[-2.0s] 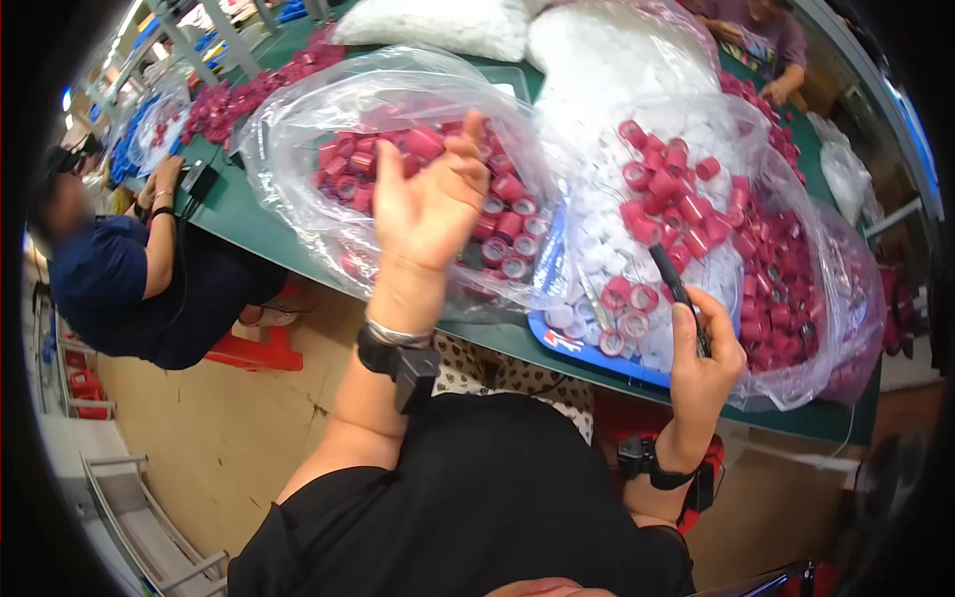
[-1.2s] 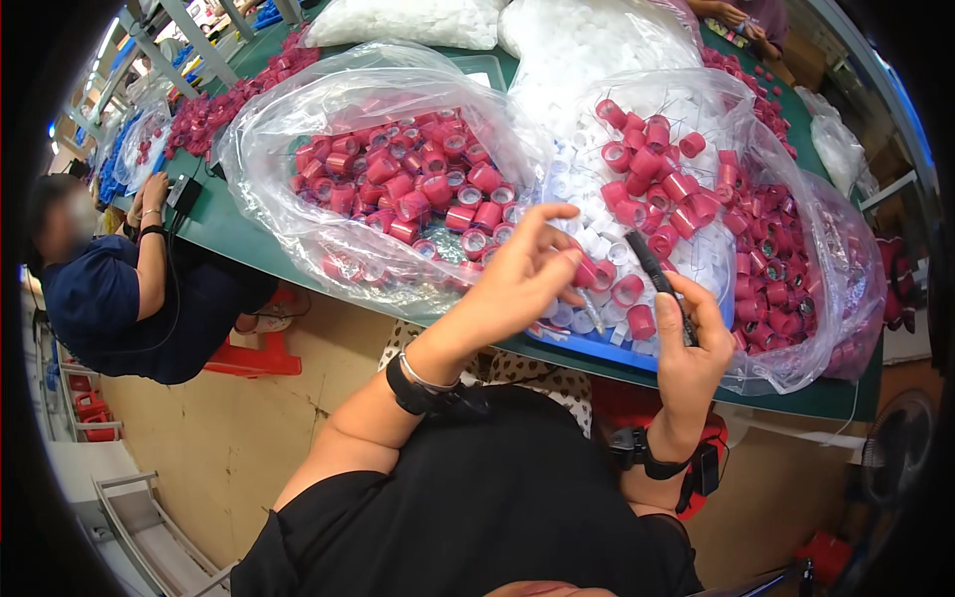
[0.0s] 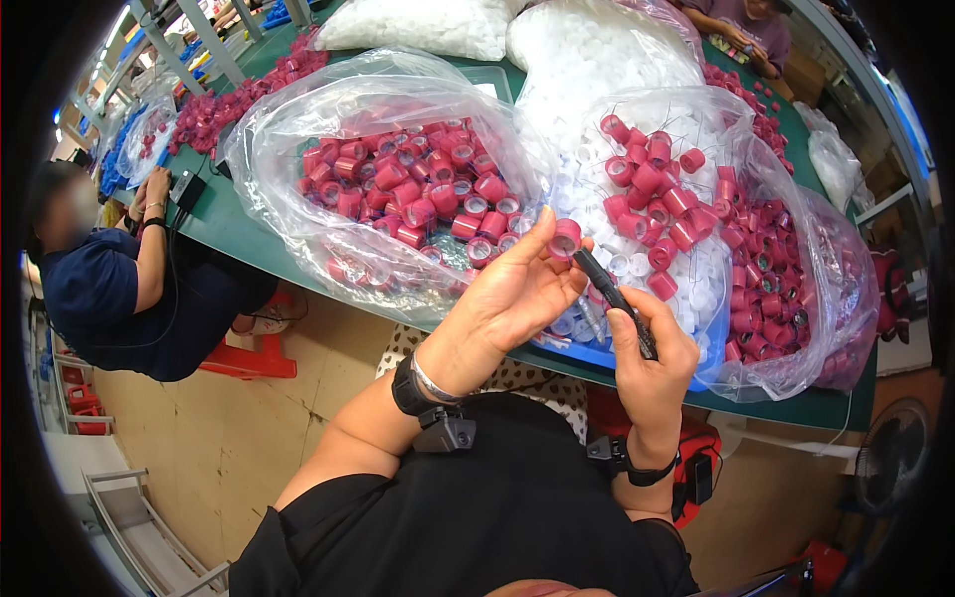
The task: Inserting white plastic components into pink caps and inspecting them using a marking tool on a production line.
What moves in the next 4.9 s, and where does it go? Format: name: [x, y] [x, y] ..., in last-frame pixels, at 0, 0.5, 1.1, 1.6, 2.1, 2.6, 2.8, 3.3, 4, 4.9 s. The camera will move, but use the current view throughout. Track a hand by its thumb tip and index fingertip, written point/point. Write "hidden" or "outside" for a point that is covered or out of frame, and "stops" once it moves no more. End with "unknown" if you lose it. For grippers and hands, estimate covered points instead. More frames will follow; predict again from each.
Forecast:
black marking tool: [613, 298] [603, 292] [598, 287] [635, 296] [676, 295] [667, 294] [656, 296] [607, 298] [588, 288] [668, 297]
pink cap: [564, 239] [574, 244] [565, 246] [532, 231] hidden hidden hidden hidden hidden hidden
pink cap: [603, 287] [603, 287] [603, 287] [603, 287] [603, 287] [605, 286] [586, 243] [573, 251] [576, 243] [438, 165]
left hand: [544, 211]/[566, 229] [561, 226]/[579, 227] [555, 217]/[569, 228] [515, 208]/[548, 217] [563, 205]/[575, 193] [611, 302]/[611, 272] [581, 226]/[594, 223] [562, 225]/[591, 229] [567, 225]/[585, 227] [398, 150]/[463, 136]
right hand: [612, 314]/[628, 294] [604, 300]/[616, 288] [594, 290]/[603, 277] [632, 310]/[646, 294] [674, 304]/[687, 291] [666, 306]/[678, 291] [652, 311]/[667, 295] [610, 309]/[625, 294] [586, 295]/[599, 282] [663, 306]/[675, 293]

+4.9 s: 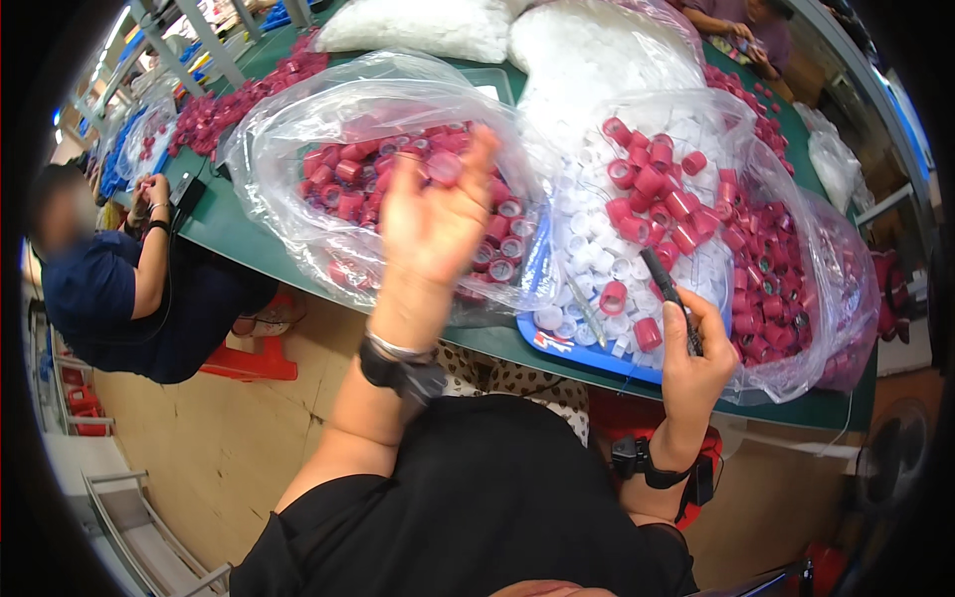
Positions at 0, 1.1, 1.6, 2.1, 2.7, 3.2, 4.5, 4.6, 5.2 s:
black marking tool: [671, 300] [654, 308] [637, 308] [638, 308] [660, 301] [695, 305] [637, 316] [635, 316] [615, 309]
pink cap: [613, 296] [605, 250] [605, 255] [618, 261] [581, 249] [443, 160] hidden hidden hidden
pink cap: [648, 334] [648, 334] [648, 334] [648, 334] [648, 334] [648, 334] [597, 265] stops
left hand: [402, 152]/[468, 139] [581, 226]/[596, 234] [579, 231]/[607, 233] [599, 254]/[614, 243] [555, 226]/[590, 235] [424, 156]/[469, 142] [581, 228]/[622, 254] [580, 228]/[621, 255] [584, 238]/[604, 259]
right hand: [667, 309]/[678, 296] [651, 319]/[665, 303] [635, 319]/[649, 305] [635, 310]/[641, 301] [656, 310]/[667, 296] [692, 312]/[703, 299] [638, 329]/[654, 313] [637, 328]/[652, 312] [611, 310]/[623, 300]

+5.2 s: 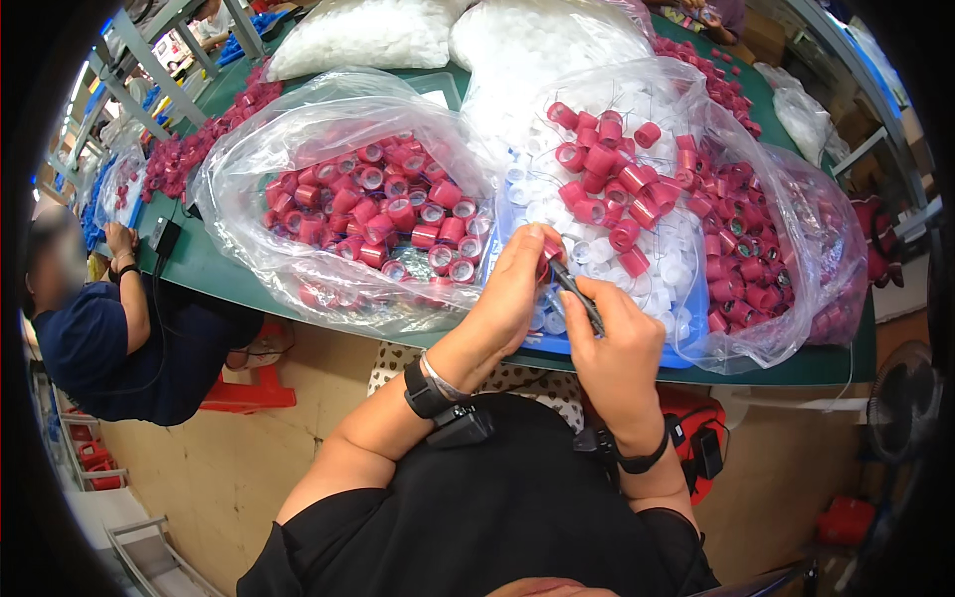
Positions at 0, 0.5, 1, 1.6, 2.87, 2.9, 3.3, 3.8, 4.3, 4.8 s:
black marking tool: [576, 294] [597, 291] [621, 287] [673, 281] [596, 293] [596, 291] [596, 288] [586, 284] [577, 280] [614, 282]
pink cap: [549, 258] [534, 247] [529, 244] hidden hidden hidden hidden hidden hidden hidden
pink cap: [588, 210] [588, 210] [588, 210] [588, 210] [540, 230] [543, 230] [562, 247] [545, 240] [527, 235] hidden
left hand: [537, 228]/[562, 245] [520, 216]/[550, 231] [515, 214]/[548, 229] [555, 211]/[577, 201] [527, 196]/[562, 227] [528, 198]/[562, 229] [555, 221]/[570, 246] [550, 220]/[557, 237] [515, 204]/[545, 235] unknown
right hand: [572, 296]/[582, 284] [597, 304]/[612, 287] [617, 302]/[632, 284] [671, 291]/[685, 275] [603, 309]/[615, 290] [599, 306]/[611, 287] [597, 296]/[606, 280] [583, 291]/[594, 277] [577, 293]/[594, 275] [610, 295]/[626, 277]

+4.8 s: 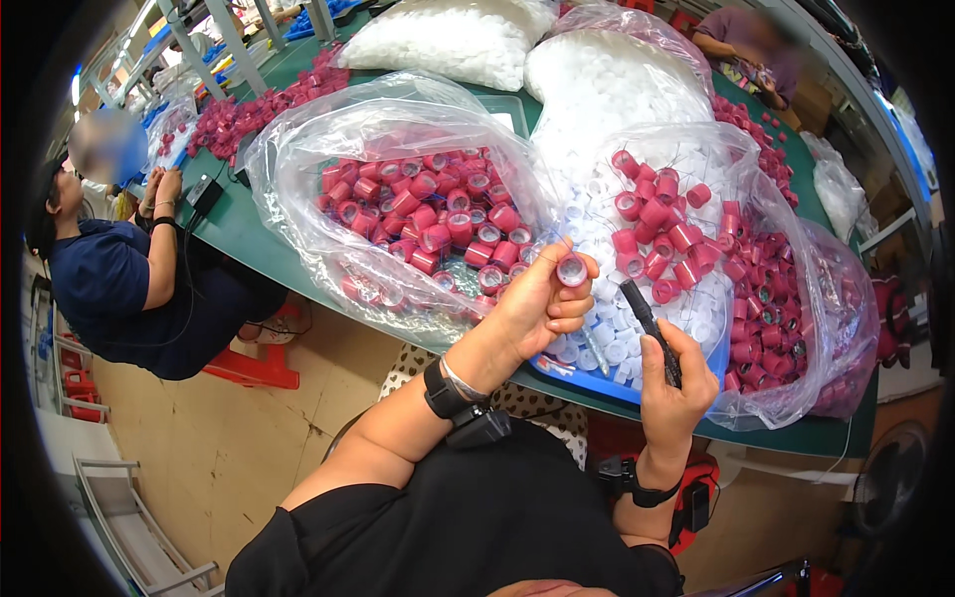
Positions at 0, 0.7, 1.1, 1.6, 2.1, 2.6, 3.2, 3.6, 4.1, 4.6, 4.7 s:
black marking tool: [651, 330] [688, 328] [687, 336] [643, 333] [624, 332] [603, 327] [625, 335] [620, 335] [648, 330] [675, 331] [678, 329]
pink cap: [631, 266] [631, 266] [619, 272] [589, 286] [593, 288] [580, 282] [601, 293] [599, 295] [557, 274] [449, 172] hidden
right hand: [644, 341]/[662, 327] [681, 339]/[698, 325] [678, 346]/[697, 333] [638, 344]/[660, 330] [623, 342]/[636, 329] [606, 345]/[622, 328] [620, 339]/[629, 328] [616, 337]/[627, 323] [643, 342]/[659, 327] [666, 342]/[683, 329] [671, 341]/[686, 328]

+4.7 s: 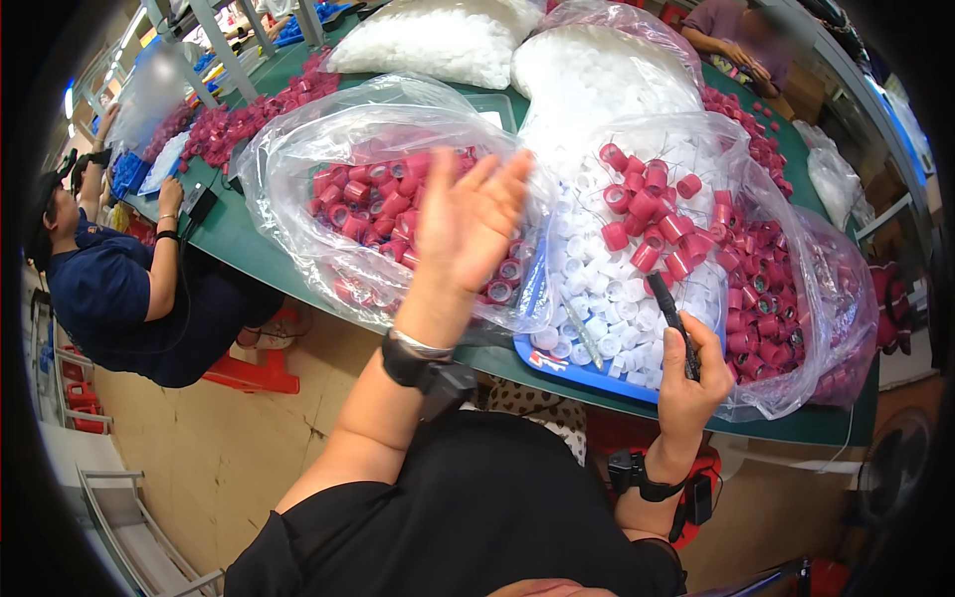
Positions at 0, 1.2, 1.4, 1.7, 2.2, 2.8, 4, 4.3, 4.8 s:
black marking tool: [675, 322] [629, 328] [616, 328] [623, 326] [620, 323] [601, 315] [631, 327] [638, 330] [695, 332]
pink cap: [615, 234] [554, 256] [560, 260] [569, 255] [570, 259] [570, 280] [552, 263] [559, 274] [442, 174]
left hand: [465, 159]/[514, 157] [544, 235]/[575, 251] [547, 237]/[573, 258] [554, 242]/[575, 237] [551, 233]/[581, 249] [561, 245]/[593, 265] [544, 235]/[575, 254] [551, 241]/[579, 261] [432, 167]/[507, 159]
right hand: [667, 335]/[683, 321] [627, 340]/[641, 324] [615, 338]/[632, 323] [620, 338]/[637, 320] [618, 336]/[633, 321] [605, 325]/[615, 311] [623, 337]/[644, 320] [633, 339]/[652, 325] [685, 339]/[702, 328]

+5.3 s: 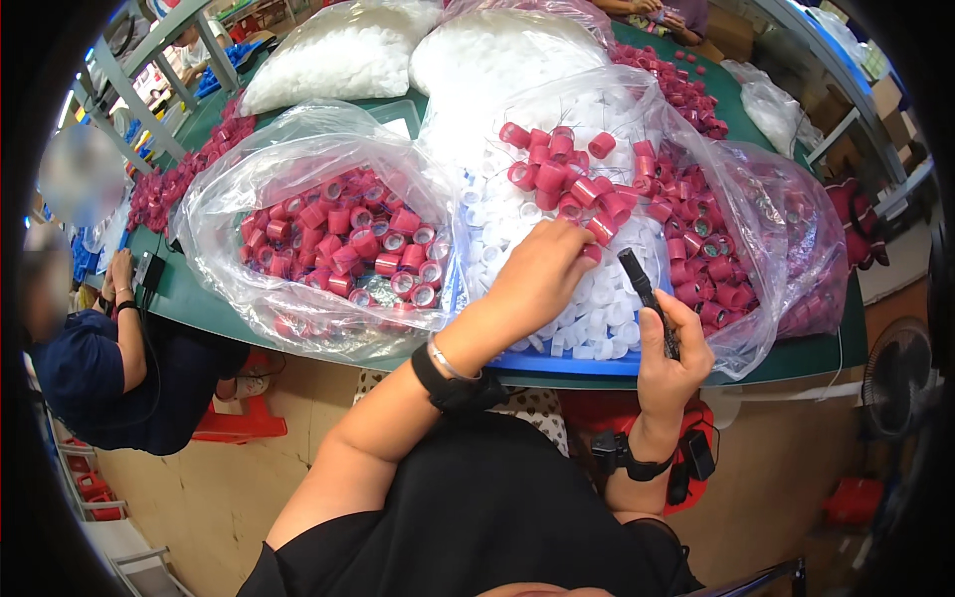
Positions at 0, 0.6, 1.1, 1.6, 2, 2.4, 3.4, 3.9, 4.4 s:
black marking tool: [649, 300] [571, 311] [567, 314] [539, 298] [589, 309] [605, 307] [616, 307] [596, 311] [555, 307]
pink cap: [591, 252] [520, 267] [511, 268] [503, 269] [497, 269] [475, 254] hidden hidden hidden
pink cap: [601, 228] [601, 228] [601, 228] [601, 228] [601, 228] [601, 228] [541, 252] [515, 272] [517, 277]
left hand: [584, 259]/[588, 234] [508, 239]/[538, 254] [529, 252]/[542, 269] [507, 245]/[523, 265] [494, 242]/[513, 262] [449, 219]/[472, 236] [542, 256]/[548, 227] [505, 245]/[537, 257] [510, 249]/[537, 264]
right hand: [641, 310]/[660, 296] [571, 324]/[586, 306] [560, 313]/[573, 301] [548, 315]/[557, 297] [587, 320]/[603, 301] [602, 315]/[618, 299] [611, 316]/[629, 301] [591, 319]/[610, 303] [560, 324]/[574, 309]

